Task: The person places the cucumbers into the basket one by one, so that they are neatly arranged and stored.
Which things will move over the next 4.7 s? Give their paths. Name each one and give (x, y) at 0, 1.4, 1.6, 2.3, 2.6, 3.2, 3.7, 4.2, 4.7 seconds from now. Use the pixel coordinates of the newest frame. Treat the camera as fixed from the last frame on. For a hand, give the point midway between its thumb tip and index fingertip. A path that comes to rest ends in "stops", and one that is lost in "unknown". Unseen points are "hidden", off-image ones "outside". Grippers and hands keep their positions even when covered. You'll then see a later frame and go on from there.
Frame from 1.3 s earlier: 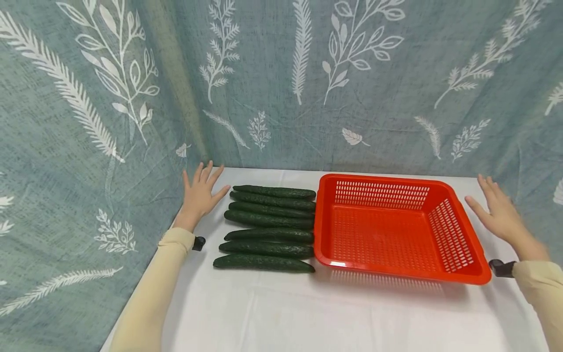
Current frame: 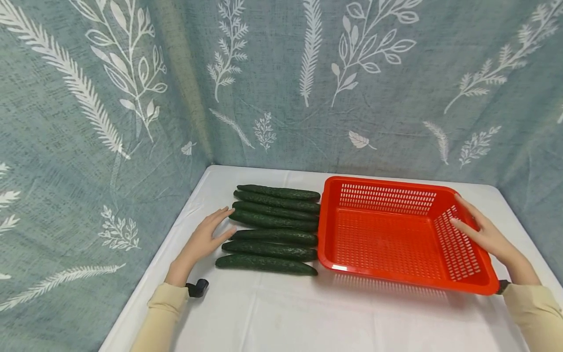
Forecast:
long dark green cucumber: (267, 264) (267, 264) (267, 264) (267, 264) (267, 264) (262, 256) (257, 245) (258, 227) (274, 217)
left hand: (226, 219) (233, 259) (235, 260) (236, 260) (234, 261) (227, 256) (222, 243) (221, 228) (239, 218)

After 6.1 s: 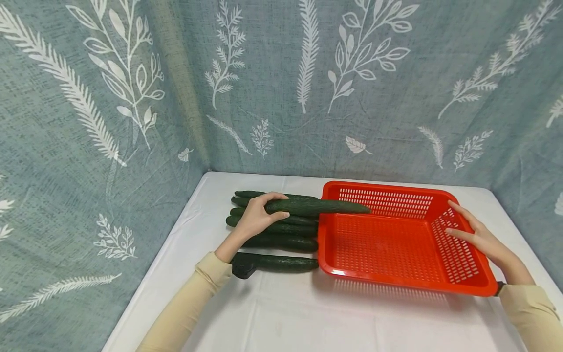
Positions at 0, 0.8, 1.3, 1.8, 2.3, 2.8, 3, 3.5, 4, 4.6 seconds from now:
long dark green cucumber: (316, 206) (338, 203) (355, 200) (371, 194) (386, 191) (397, 195) (396, 196) (395, 203) (389, 204) (384, 206)
left hand: (278, 205) (301, 199) (317, 194) (331, 187) (346, 186) (356, 189) (357, 191) (358, 196) (357, 199) (355, 201)

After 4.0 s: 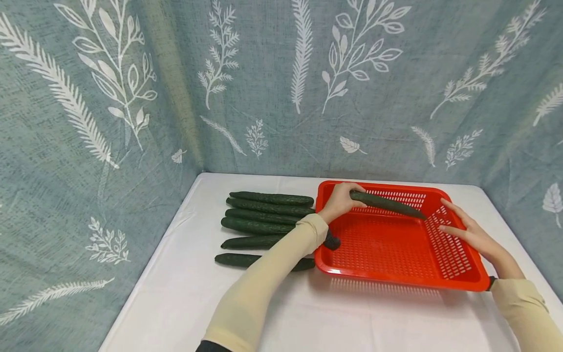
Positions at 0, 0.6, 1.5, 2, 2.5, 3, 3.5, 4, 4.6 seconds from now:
long dark green cucumber: (384, 203) (378, 206) (385, 249) stops
left hand: (352, 198) (350, 200) (346, 197) (349, 196) (350, 194) (339, 192) (325, 198) (312, 208) (291, 216)

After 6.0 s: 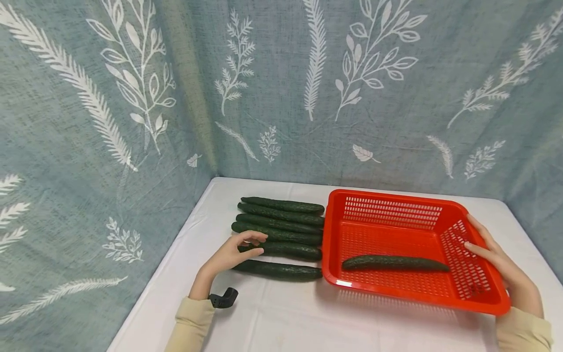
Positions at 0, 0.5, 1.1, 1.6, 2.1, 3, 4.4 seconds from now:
smoother dark green cucumber: (275, 270) (275, 270) (276, 269) (276, 269) (274, 257) (276, 230) (311, 217)
left hand: (254, 241) (252, 258) (254, 265) (254, 264) (249, 254) (249, 229) (284, 215)

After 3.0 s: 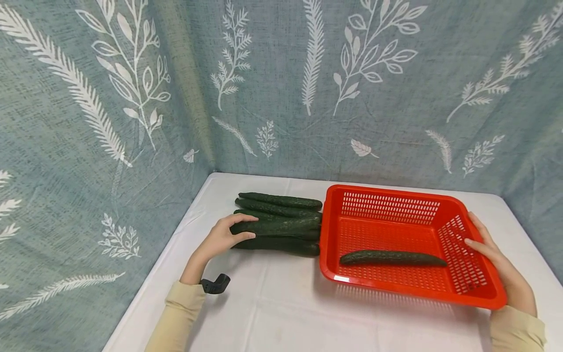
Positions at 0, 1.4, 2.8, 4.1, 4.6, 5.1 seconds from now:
smoother dark green cucumber: (274, 227) (309, 213) (355, 199) (395, 201) stops
left hand: (246, 226) (282, 212) (325, 197) (364, 196) (368, 198) (368, 199)

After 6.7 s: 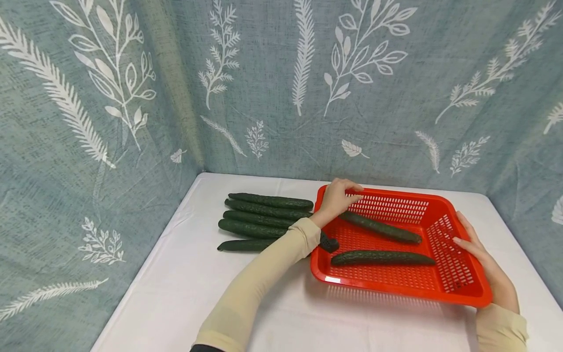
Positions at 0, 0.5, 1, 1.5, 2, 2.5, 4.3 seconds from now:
left hand: (350, 192) (353, 193) (357, 195) (350, 191) (340, 193) (323, 198) (269, 227)

